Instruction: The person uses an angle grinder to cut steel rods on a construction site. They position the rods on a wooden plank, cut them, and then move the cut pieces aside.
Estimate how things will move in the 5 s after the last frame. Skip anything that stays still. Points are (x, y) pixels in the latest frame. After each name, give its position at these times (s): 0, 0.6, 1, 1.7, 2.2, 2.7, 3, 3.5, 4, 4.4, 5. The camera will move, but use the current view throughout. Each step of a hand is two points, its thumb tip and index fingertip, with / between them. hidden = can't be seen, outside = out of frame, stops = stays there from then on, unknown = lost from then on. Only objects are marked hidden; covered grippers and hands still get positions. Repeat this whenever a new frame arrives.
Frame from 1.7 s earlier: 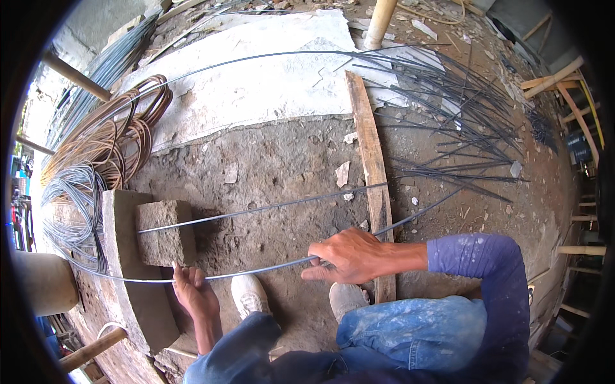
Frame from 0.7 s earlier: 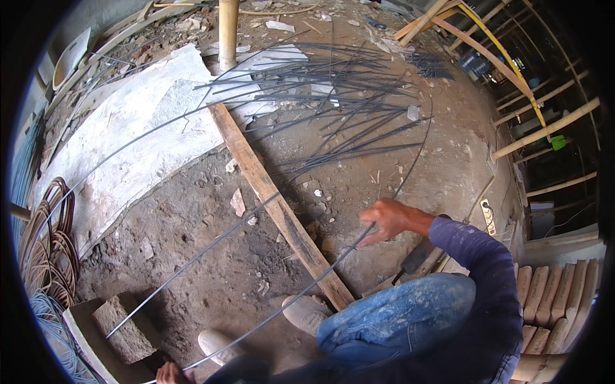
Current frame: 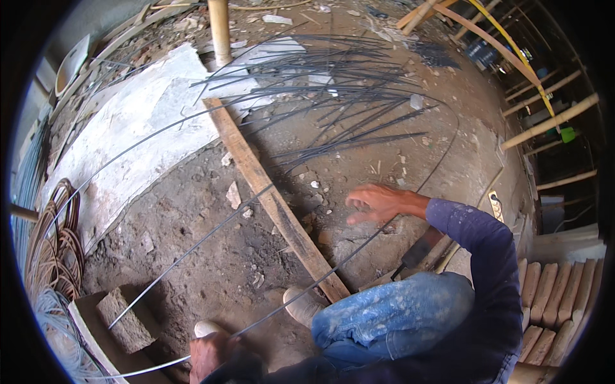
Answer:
long steel rod: (322, 278) (289, 317) (281, 324) (280, 297) (333, 263) (340, 260) (333, 277) (309, 292) (328, 269) (328, 247) (220, 316)
long steel rod: (202, 113) (202, 113) (166, 141) (206, 124) (266, 113) (279, 132) (256, 137) (222, 151) (273, 100) (284, 117) (168, 166)
left hand: (241, 344)/(225, 347) (188, 373)/(167, 367) (180, 367)/(169, 374) (222, 335)/(204, 345) (269, 305)/(251, 314) (294, 292)/(277, 298) (246, 324)/(230, 301) (164, 345)/(157, 342) (216, 328)/(202, 332) (279, 282)/(261, 290) (286, 294)/(267, 284)
right hand: (351, 225)/(354, 206) (173, 151)/(171, 119) (157, 164)/(176, 147) (211, 124)/(238, 117) (296, 104)/(316, 105) (312, 139)/(326, 120) (290, 143)/(299, 122) (222, 159)/(236, 151) (291, 101)/(309, 99) (332, 108)/(340, 99) (212, 188)/(198, 162)

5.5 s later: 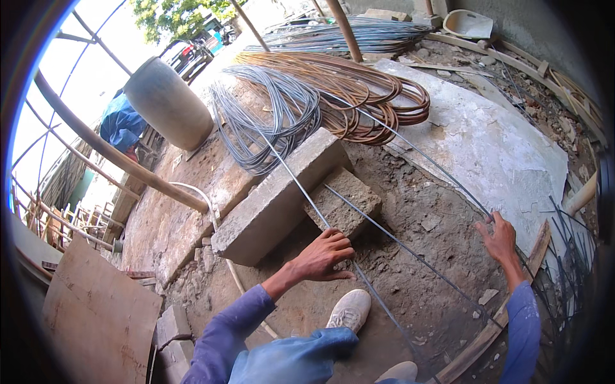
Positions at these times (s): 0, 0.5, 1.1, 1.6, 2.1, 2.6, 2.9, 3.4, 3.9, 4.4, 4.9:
long steel rod: (363, 276) (358, 284) (347, 287) (340, 276) (346, 281) (355, 296) (351, 293) (343, 277) (354, 293) (340, 302) (331, 283)
long steel rod: (476, 201) (507, 250) (495, 215) (479, 195) (488, 239) (512, 248) (502, 238) (476, 211) (507, 262) (510, 259) (475, 215)
left hand: (358, 279)/(353, 256) (390, 334)/(385, 321) (345, 268)/(349, 236) (322, 258)/(310, 240) (363, 316)/(344, 295) (383, 366)/(405, 346) (347, 273)/(352, 241) (322, 258)/(311, 240) (387, 347)/(372, 328) (374, 292)/(374, 268) (307, 253)/(298, 232)
right hand: (479, 225)/(490, 224) (519, 272)/(524, 280) (554, 315)/(559, 312) (486, 222)/(495, 213) (499, 268)/(507, 274) (545, 322)/(552, 319) (534, 289)/(543, 277) (478, 231)/(485, 230) (525, 299)/(528, 305) (538, 308)/(544, 305) (473, 228)/(481, 225)

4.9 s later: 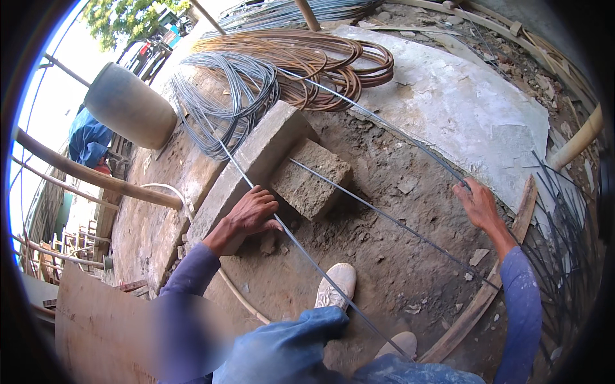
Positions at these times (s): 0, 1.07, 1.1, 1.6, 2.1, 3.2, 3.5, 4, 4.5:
long steel rod: (312, 261) (343, 286) (343, 286) (322, 259) (360, 275) (362, 241) (377, 253) (378, 266) (361, 243)
long steel rod: (455, 174) (500, 222) (500, 222) (449, 167) (490, 213) (460, 189) (475, 212) (502, 244) (475, 205)
left hand: (282, 233)/(269, 212) (365, 292)/(376, 260) (354, 266)/(359, 237) (290, 226)/(281, 210) (359, 286)/(341, 265) (329, 209)/(318, 195) (357, 240)/(342, 223) (421, 327)/(423, 308) (330, 213)/(321, 191)
right hand: (454, 188)/(462, 183) (536, 273)/(544, 262) (533, 264)/(542, 252) (451, 179)/(456, 174) (503, 231)/(505, 234) (458, 199)/(466, 197) (475, 224)/(482, 226) (528, 288)/(531, 289) (484, 209)/(491, 197)

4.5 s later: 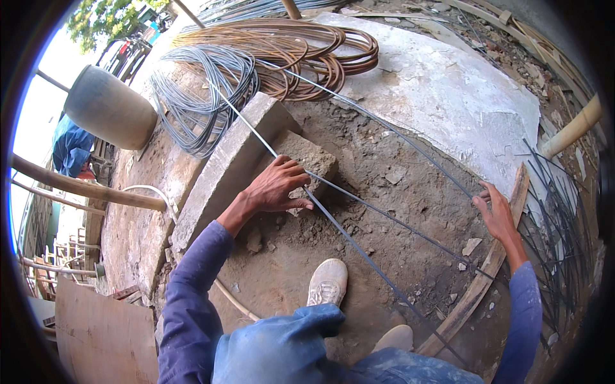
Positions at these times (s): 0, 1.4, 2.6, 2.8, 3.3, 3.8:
long steel rod: (351, 240) (393, 302) (364, 303) (371, 305) stops
long steel rod: (466, 193) (492, 258) (462, 265) (461, 250) (460, 248) (466, 262)
left hand: (316, 208)/(306, 186) (414, 334)/(404, 327) (412, 329)/(419, 314) (426, 309)/(427, 288) (404, 232)/(395, 225) (386, 216)/(393, 209)
right hand: (477, 199)/(483, 186) (523, 296)/(526, 301) (515, 314)/(517, 315) (517, 310)/(519, 308) (519, 299)/(521, 297) (516, 302)/(521, 295)

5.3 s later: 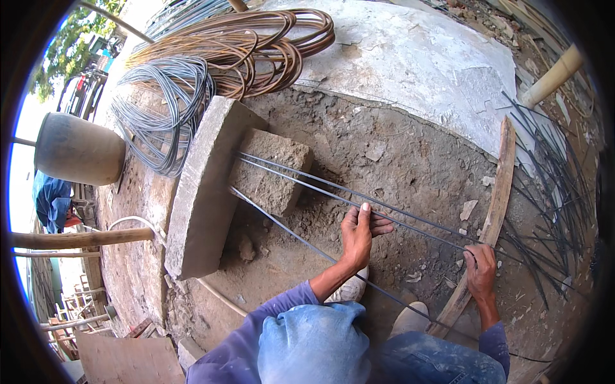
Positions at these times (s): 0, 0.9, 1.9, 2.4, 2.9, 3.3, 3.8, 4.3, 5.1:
long steel rod: (447, 229) (449, 233) (465, 235) (476, 236) (476, 240) (459, 236) (459, 239) (479, 245) (459, 249)
short steel rod: (360, 206) (387, 211) (398, 212) (403, 209) (399, 210) (376, 201) (377, 201) (399, 210) (410, 221)
red angle grinder: hidden (489, 370) (489, 370) (489, 370) (475, 370) (491, 349) (515, 307) (513, 274) (496, 271)
left hand: (365, 202)/(372, 210) (378, 222)/(372, 227) (400, 216)/(391, 208) (399, 210)/(386, 203) (404, 219)/(391, 209) (418, 223)/(403, 211) (422, 224)/(408, 212) (417, 221)/(412, 202) (460, 288)/(461, 266)
right hand: (467, 254)/(469, 249) (456, 244)/(459, 238) (444, 243)/(457, 227) (496, 342)/(502, 347) (470, 363)/(466, 363) (484, 308)/(483, 301) (489, 306)/(491, 294) (487, 284)/(486, 274) (463, 280)/(494, 269)

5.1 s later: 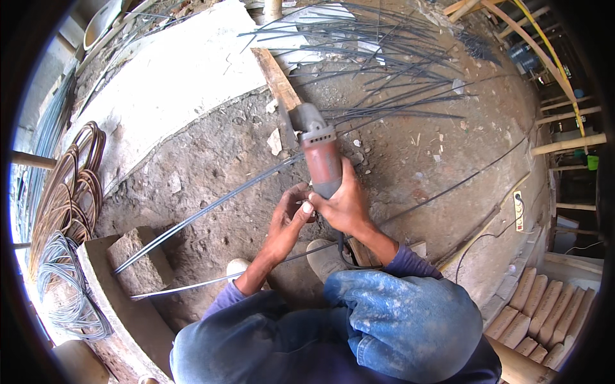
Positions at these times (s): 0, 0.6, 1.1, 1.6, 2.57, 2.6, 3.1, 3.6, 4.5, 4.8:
red angle grinder: (322, 158) (286, 187) (286, 194) (285, 193) (320, 174) (326, 168) (371, 166) (360, 169) stops
left hand: (310, 204)/(304, 186) (312, 209)/(302, 191) (312, 209)/(305, 196) (314, 210)/(309, 198) (319, 216)/(307, 193) (314, 217)/(301, 192) (233, 200)/(233, 187) (234, 198)/(233, 190) stops
right hand: (312, 194)/(333, 157) (294, 216)/(308, 172) (295, 221)/(302, 178) (296, 223)/(303, 176) (312, 211)/(324, 180) (319, 207)/(330, 178) (362, 197)/(368, 178) (359, 200)/(364, 181) (360, 199)/(362, 179) (361, 196)/(363, 176)

